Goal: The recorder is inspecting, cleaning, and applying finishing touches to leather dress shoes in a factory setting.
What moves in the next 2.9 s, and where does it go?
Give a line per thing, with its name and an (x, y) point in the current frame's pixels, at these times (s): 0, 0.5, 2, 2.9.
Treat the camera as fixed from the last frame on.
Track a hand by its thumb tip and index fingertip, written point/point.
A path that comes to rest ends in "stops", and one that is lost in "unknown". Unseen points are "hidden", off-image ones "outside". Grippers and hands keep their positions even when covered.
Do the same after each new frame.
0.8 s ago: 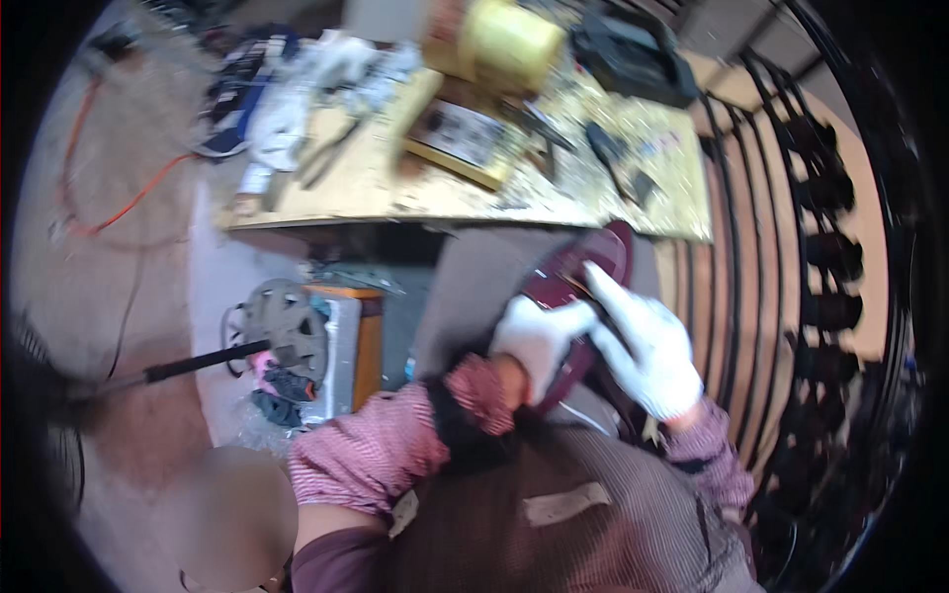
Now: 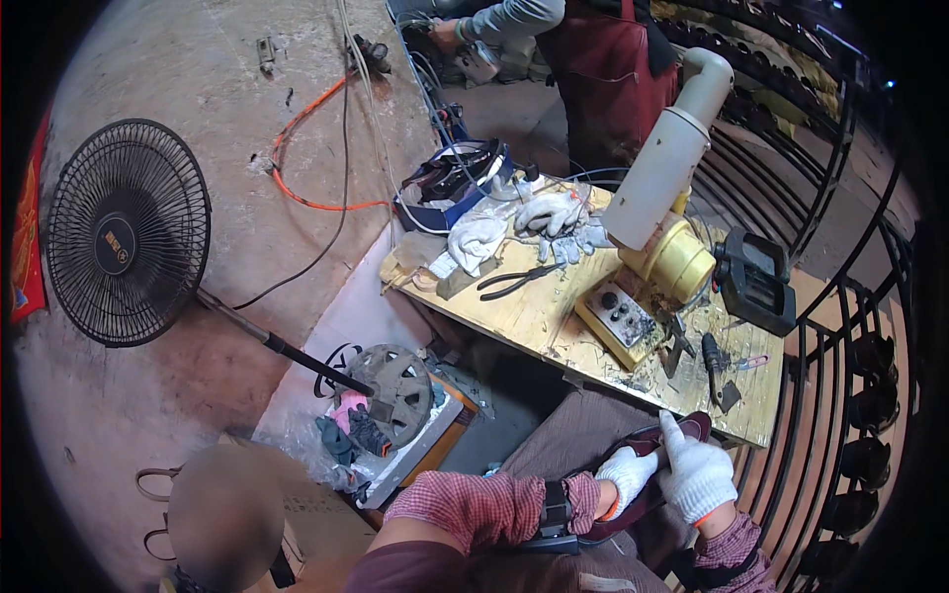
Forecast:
left hand: (672, 445)/(650, 459) (665, 440)/(652, 456) (662, 462)/(656, 470) (621, 480)/(646, 468)
right hand: (665, 468)/(669, 415) (667, 469)/(671, 415) (669, 478)/(671, 423) (679, 484)/(696, 435)

